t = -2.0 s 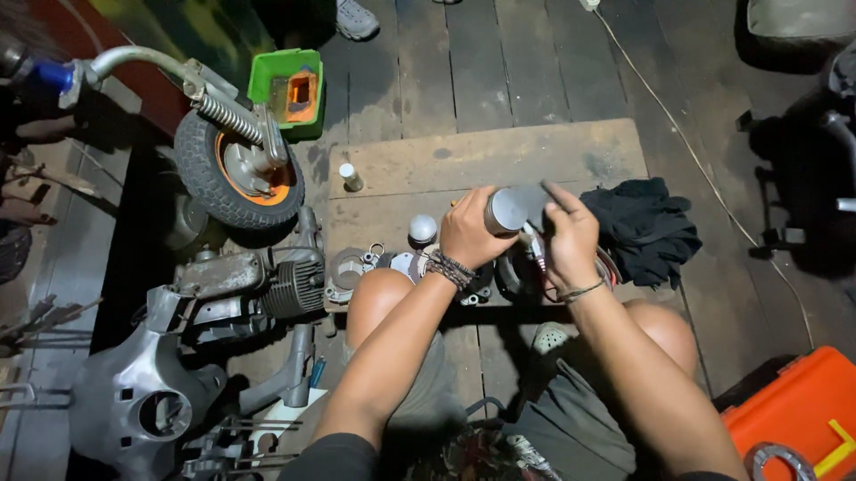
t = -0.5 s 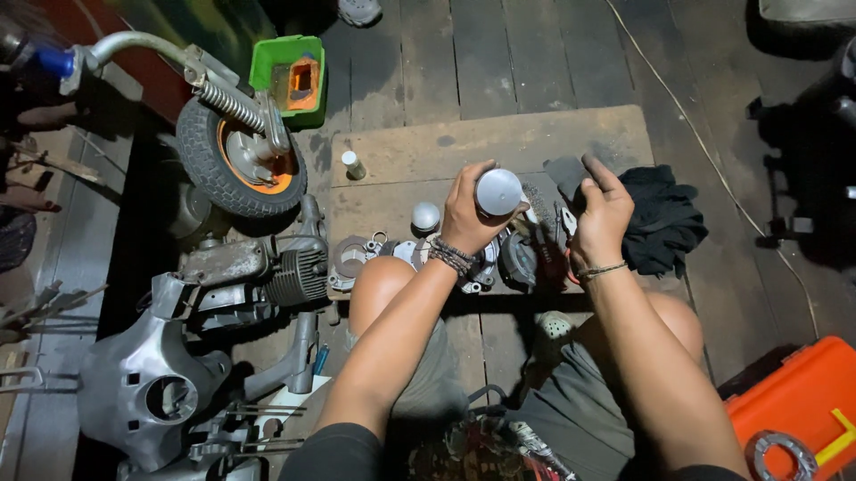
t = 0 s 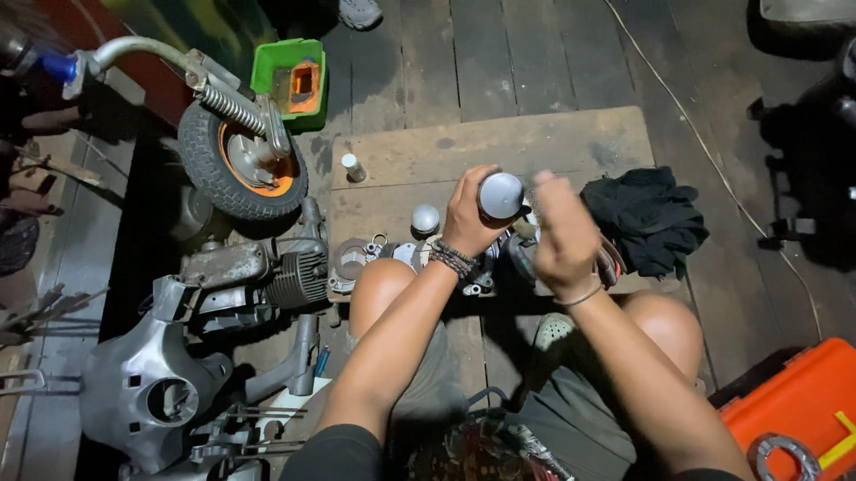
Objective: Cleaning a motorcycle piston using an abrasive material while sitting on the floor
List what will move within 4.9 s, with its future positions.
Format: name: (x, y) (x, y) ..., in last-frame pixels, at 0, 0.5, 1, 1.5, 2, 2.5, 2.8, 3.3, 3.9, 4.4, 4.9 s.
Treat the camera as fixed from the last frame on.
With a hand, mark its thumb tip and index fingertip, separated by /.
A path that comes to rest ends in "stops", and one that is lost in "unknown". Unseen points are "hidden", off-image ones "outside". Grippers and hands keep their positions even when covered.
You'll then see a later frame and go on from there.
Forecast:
gray sandpaper piece: (539, 176) (502, 177) (514, 169) (507, 184) (506, 187) (506, 190) (503, 191) (505, 190) hidden hidden (510, 185)
left hand: (520, 210)/(497, 167) (510, 216)/(491, 172) (509, 219)/(489, 181) (500, 221)/(486, 200) (504, 226)/(484, 210) (506, 230)/(497, 214) (501, 229)/(493, 216) (506, 228)/(498, 222) (504, 225)/(497, 217) (497, 225)/(488, 209) (506, 226)/(501, 212)
right hand: (550, 210)/(536, 186) (515, 216)/(505, 185) (488, 234)/(494, 190) (478, 250)/(497, 195) (488, 235)/(498, 194) (499, 225)/(504, 191) (495, 224)/(502, 190) (497, 223)/(503, 190) (498, 221)/(507, 188) (493, 233)/(502, 197) (498, 221)/(508, 186)

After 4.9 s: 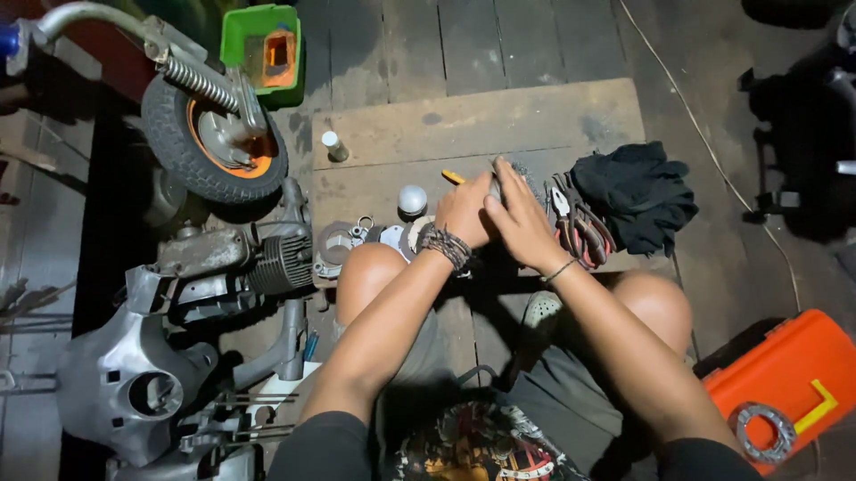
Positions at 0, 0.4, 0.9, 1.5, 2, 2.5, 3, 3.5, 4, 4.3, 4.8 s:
left hand: (495, 207)/(489, 192) (491, 205)/(486, 190) (486, 202)/(481, 189) (488, 201)/(474, 188) (491, 207)/(487, 194) (485, 198)/(476, 183) (497, 204)/(488, 188) (491, 201)/(476, 186) (502, 203)/(493, 196) (494, 200)/(487, 191) (485, 192)/(480, 186)

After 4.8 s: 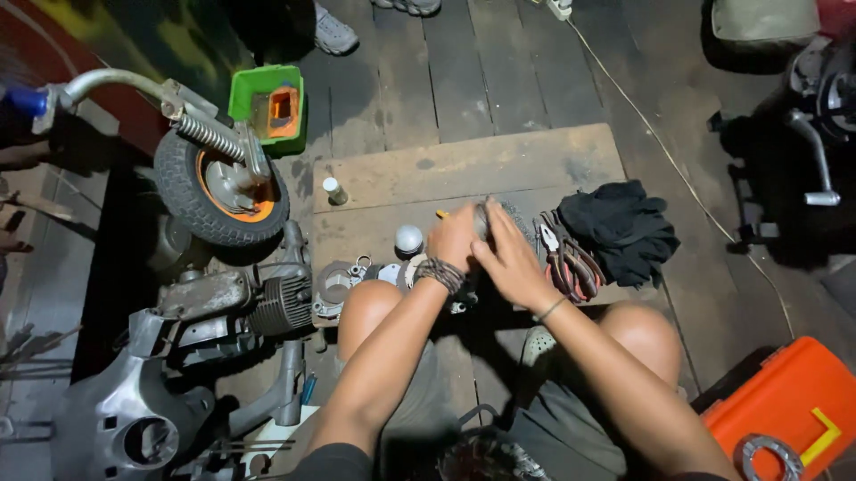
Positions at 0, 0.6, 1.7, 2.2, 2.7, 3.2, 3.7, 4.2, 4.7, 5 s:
left hand: (477, 231)/(473, 225) (487, 240)/(480, 228) (478, 237)/(467, 220) (491, 243)/(481, 231) (476, 239)/(466, 220) (489, 240)/(482, 231) (481, 241)/(468, 218) (480, 236)/(470, 221) (486, 236)/(482, 226) (485, 231)/(479, 227)

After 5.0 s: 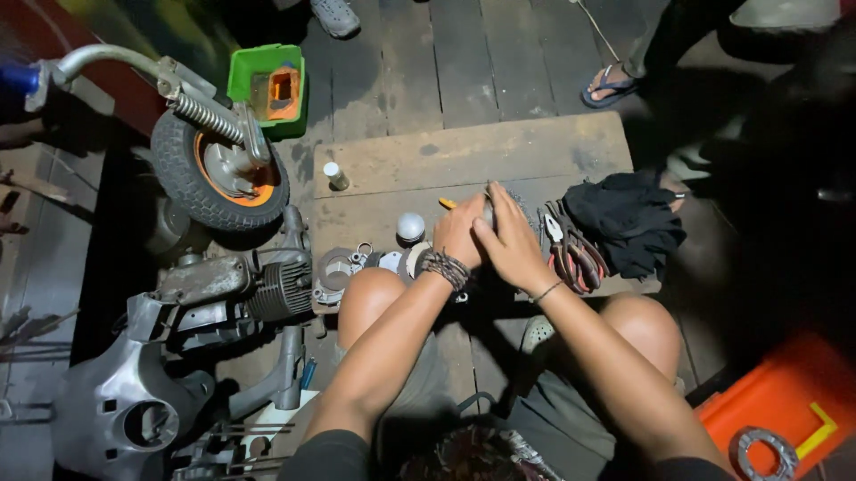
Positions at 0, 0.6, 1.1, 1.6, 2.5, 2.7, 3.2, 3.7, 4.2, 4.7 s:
silver metal piston: (487, 212) (490, 211) (485, 210) (482, 213) (477, 210) (487, 212) (486, 205) (487, 202) (471, 200) (435, 189)
gray sandpaper piece: (491, 188) (491, 186) hidden hidden hidden hidden hidden (519, 199) (517, 212) (514, 219)
left hand: (489, 220)/(483, 216) (490, 220)/(488, 211) (474, 222)/(472, 211) (479, 224)/(472, 213) (472, 227)/(469, 209) (486, 229)/(483, 214) (482, 223)/(481, 212) (500, 225)/(479, 181) (498, 218)/(460, 181) (466, 190)/(421, 178)
right hand: (474, 223)/(490, 187) (476, 226)/(492, 189) (476, 229)/(489, 191) (477, 238)/(488, 199) (471, 240)/(483, 200) (477, 223)/(488, 188) (480, 221)/(489, 188) (524, 203)/(530, 181) (532, 198)/(553, 184) (423, 399)/(429, 321)

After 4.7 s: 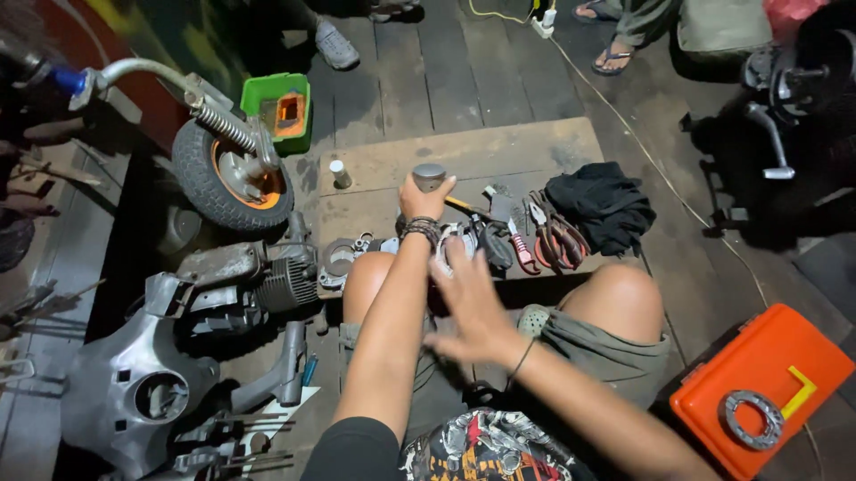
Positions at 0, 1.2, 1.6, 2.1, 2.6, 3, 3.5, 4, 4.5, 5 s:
silver metal piston: (428, 179) (421, 179) (420, 180) (432, 174) (459, 176) (460, 180) (469, 181) (466, 192) stops
gray sandpaper piece: (502, 207) (502, 207) (502, 207) (502, 207) (502, 208) (499, 208) (492, 169) (470, 174) (473, 184) (474, 190)
left hand: (456, 177)/(416, 172) (446, 176)/(409, 176) (444, 175)/(408, 179) (456, 172)/(425, 172) (477, 191)/(451, 167) (475, 197)/(451, 169) (483, 200)/(463, 164) (470, 206)/(466, 182) (465, 201)/(461, 185) (463, 205)/(458, 188)
right hand: (423, 341)/(427, 261) (423, 338)/(443, 274) (407, 342)/(426, 279) (472, 246)/(494, 198) (501, 210)/(529, 206) (503, 216)/(519, 205) (505, 175)/(507, 165) (469, 197)/(472, 164) (463, 203)/(473, 174) (462, 210)/(476, 188)

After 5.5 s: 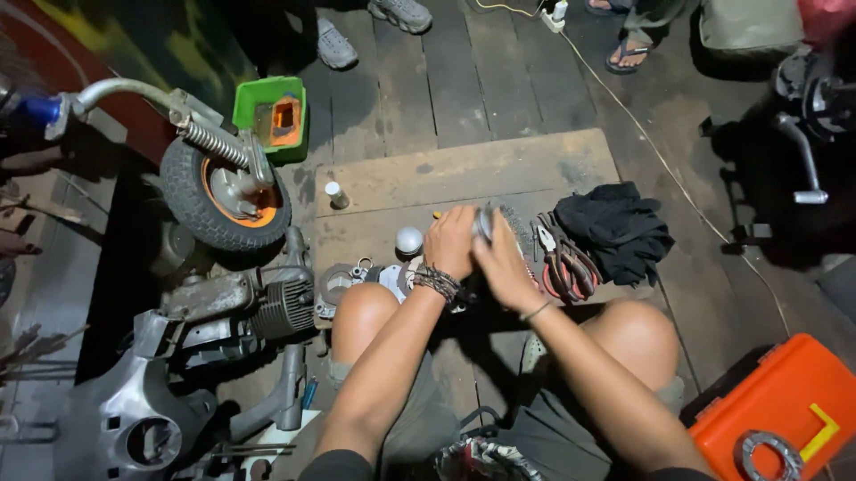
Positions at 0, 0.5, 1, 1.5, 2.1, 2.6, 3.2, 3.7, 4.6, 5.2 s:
left hand: (471, 238)/(474, 218) (476, 238)/(478, 224) (467, 241)/(471, 227) (462, 236)/(465, 222) (476, 243)/(474, 219) (464, 235)/(461, 222) (464, 238)/(457, 223) (486, 254)/(479, 228) (478, 247)/(475, 226) (470, 237)/(467, 231)
right hand: (466, 234)/(483, 206) (487, 224)/(500, 208) (471, 233)/(487, 206) (461, 247)/(486, 216) (471, 246)/(487, 207) (466, 251)/(480, 218) (464, 252)/(477, 220) (483, 232)/(492, 207) (476, 238)/(485, 207) (466, 252)/(476, 211)

